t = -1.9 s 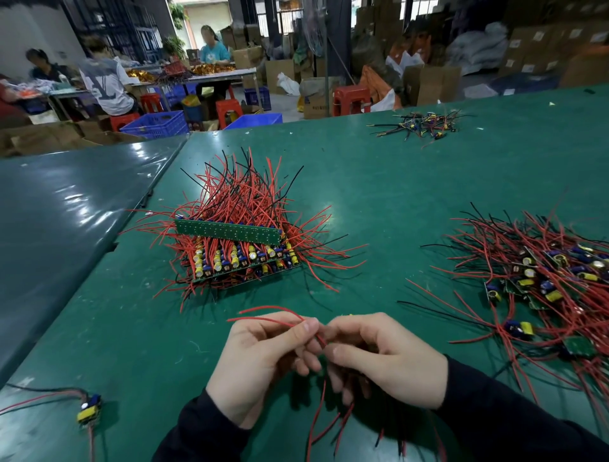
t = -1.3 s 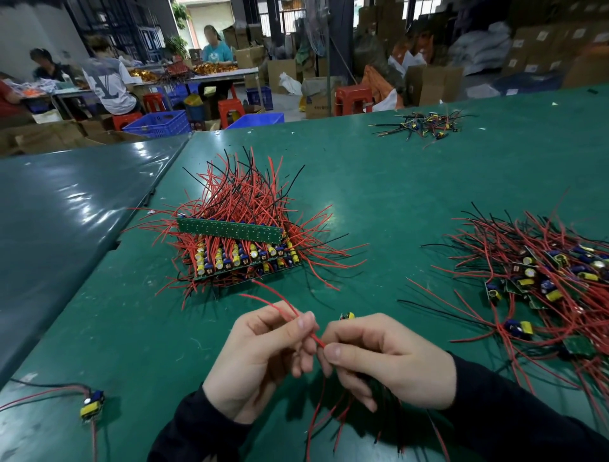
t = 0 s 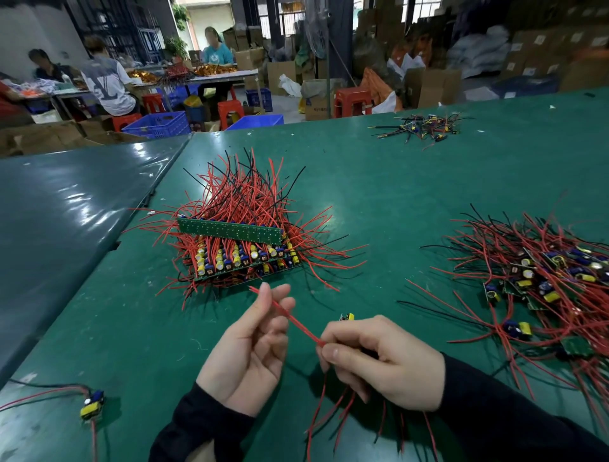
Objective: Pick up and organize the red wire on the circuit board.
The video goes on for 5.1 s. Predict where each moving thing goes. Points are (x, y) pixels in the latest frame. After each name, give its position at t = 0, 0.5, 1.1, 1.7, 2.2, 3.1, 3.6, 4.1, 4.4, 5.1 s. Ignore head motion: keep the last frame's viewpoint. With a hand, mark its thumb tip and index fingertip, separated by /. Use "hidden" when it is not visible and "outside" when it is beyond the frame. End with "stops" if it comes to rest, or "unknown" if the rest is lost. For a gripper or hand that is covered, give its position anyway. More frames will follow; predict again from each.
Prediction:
small driver circuit board with red and black wires: (348, 360) (351, 361) (353, 365) (354, 360) (352, 346) (358, 355) (351, 358) (345, 329) (343, 333) (343, 321)
left hand: (273, 290)/(292, 296) (281, 301)/(267, 330) (261, 289)/(247, 325) (258, 287)/(252, 318) (313, 324)/(328, 323) (290, 297)/(297, 336) (245, 270)/(288, 276) (361, 357)/(352, 365) (353, 359)/(352, 370) (335, 337)/(336, 346)
right hand: (323, 342)/(329, 365) (320, 350)/(328, 374) (313, 367)/(309, 375) (317, 355)/(318, 376) (323, 325)/(331, 351) (316, 352)/(332, 378) (320, 348)/(310, 349) (340, 311)/(337, 314) (333, 309)/(338, 315) (345, 323)/(347, 307)

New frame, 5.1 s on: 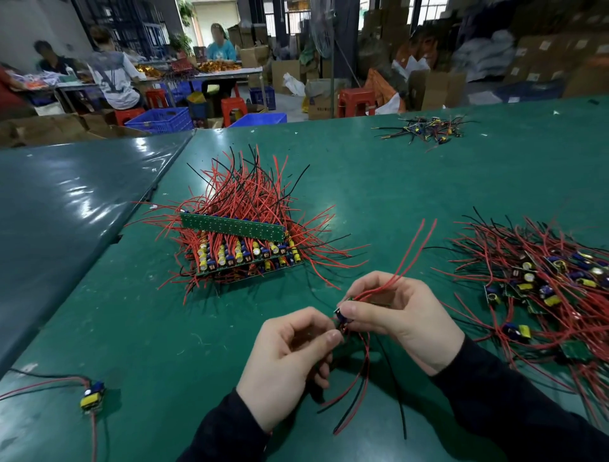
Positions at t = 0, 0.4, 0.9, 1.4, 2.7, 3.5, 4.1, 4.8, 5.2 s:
small driver circuit board with red and black wires: (344, 317) (347, 312) (352, 304) (365, 288) (343, 362) (357, 376) (361, 396) (343, 383) (342, 379)
left hand: (335, 333)/(336, 342) (328, 327)/(329, 340) (329, 325)/(339, 336) (319, 331)/(335, 310) (321, 320)/(329, 306) (309, 305)/(308, 291) (289, 299)/(292, 283) (263, 291)/(249, 297) (261, 288)/(246, 306)
right hand: (346, 320)/(348, 303) (348, 310)/(356, 303) (342, 335)/(349, 292) (352, 312)/(367, 277) (317, 335)/(323, 356) (319, 353)/(333, 379) (317, 369)/(333, 393) (311, 359)/(322, 383) (313, 354)/(322, 378)

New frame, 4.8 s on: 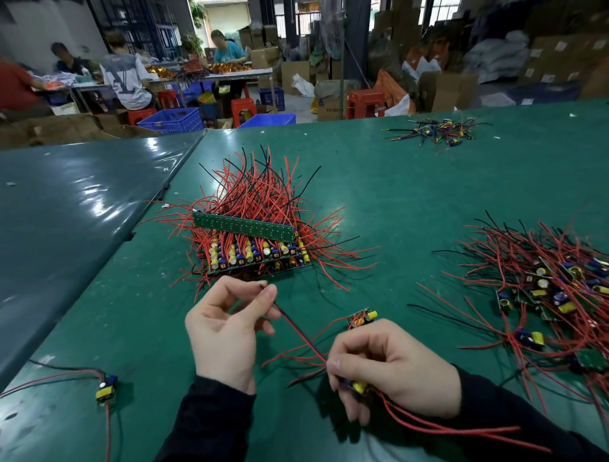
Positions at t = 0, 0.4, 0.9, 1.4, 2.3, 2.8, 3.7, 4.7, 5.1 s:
small driver circuit board with red and black wires: (354, 384) (353, 380) (356, 357) (359, 365) (365, 396) (559, 266) (523, 275) stops
small driver circuit board with red and black wires: (363, 325) (363, 325) (363, 325) (363, 325) (363, 325) (363, 325) (335, 321) (333, 340) (356, 292)
small driver circuit board with red and black wires: (363, 318) (363, 318) (363, 318) (363, 318) (363, 318) (363, 318) (349, 314) (349, 331) (370, 290)
left hand: (275, 290)/(262, 296) (273, 288)/(259, 305) (340, 337)/(344, 327) (335, 326)/(329, 320) (285, 292)/(282, 294) (283, 283)/(282, 288) (322, 336)/(327, 317) (324, 337)/(316, 301) (281, 293)/(283, 289)
right hand: (322, 359)/(333, 383) (324, 354)/(333, 378) (333, 331)/(339, 354) (332, 338)/(340, 363) (337, 362)/(342, 387) (525, 243)/(533, 243) (344, 331)/(343, 317) (339, 346)/(341, 340) (363, 303)/(361, 300)

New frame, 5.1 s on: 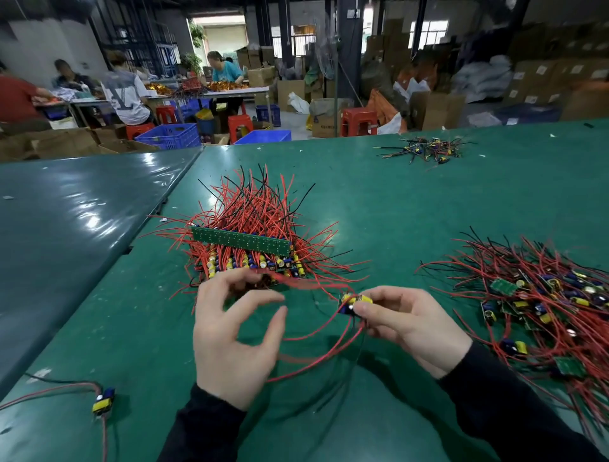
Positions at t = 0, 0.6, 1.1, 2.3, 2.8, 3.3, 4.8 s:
small driver circuit board with red and black wires: (348, 304) (327, 343) (329, 345) (304, 314) (325, 322) (330, 352) (348, 366)
small driver circuit board with red and black wires: (362, 302) (337, 336) (341, 337) hidden hidden hidden hidden
left hand: (276, 305)/(278, 301) (336, 340)/(333, 353) (332, 337)/(332, 356) (301, 302)/(311, 316) unknown
right hand: (355, 314)/(353, 311) (334, 355)/(328, 346) (333, 367)/(329, 346) (334, 312)/(322, 321) (325, 336)/(313, 353) (328, 335)/(321, 358) (326, 345)/(330, 366)

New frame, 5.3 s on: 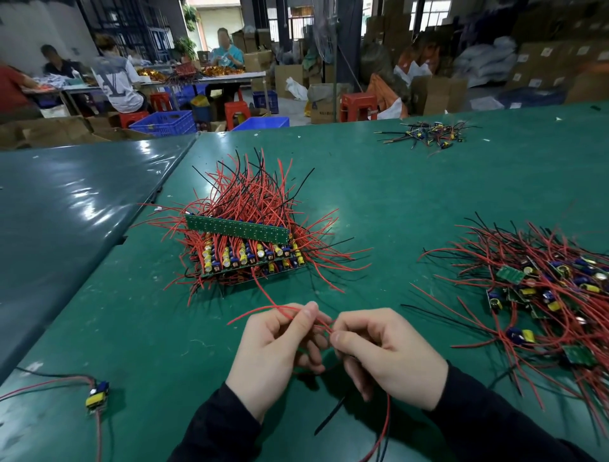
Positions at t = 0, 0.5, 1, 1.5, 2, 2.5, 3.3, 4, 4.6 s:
small driver circuit board with red and black wires: (350, 354) (356, 359) (368, 355) (362, 362) (360, 367) (351, 376) (347, 386) (351, 390) (355, 360)
left hand: (317, 309)/(334, 326) (321, 315)/(337, 329) (330, 314)/(333, 322) (315, 309)/(318, 323) (308, 313)/(314, 310) (305, 312)/(306, 311) (284, 300)/(282, 305) (261, 286)/(260, 299) (247, 281)/(258, 290)
right hand: (330, 334)/(344, 360) (326, 352)/(341, 370) (337, 338)/(352, 361) (331, 344)/(347, 366) (324, 347)/(331, 374) (313, 353)/(322, 385) (312, 367)/(323, 397) (313, 372)/(323, 400) (321, 351)/(333, 377)

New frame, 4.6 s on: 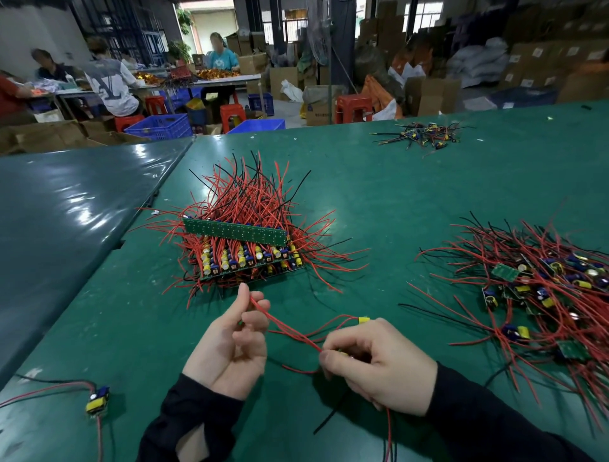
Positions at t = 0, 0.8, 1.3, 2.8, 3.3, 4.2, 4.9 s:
small driver circuit board with red and black wires: (354, 360) (353, 361) (356, 355) (371, 285) (341, 309) (330, 321) (328, 363)
left hand: (246, 283)/(257, 293) (251, 290)/(253, 291) (248, 280)/(253, 292) (274, 294)/(307, 302) (336, 325)/(337, 301) (324, 321)/(328, 313) (325, 337)/(332, 317)
right hand: (320, 352)/(332, 377) (312, 358)/(310, 368) (315, 350)/(323, 369) (372, 276)/(370, 276) (350, 300)/(353, 300) (324, 332)/(316, 319) (316, 336)/(309, 352)

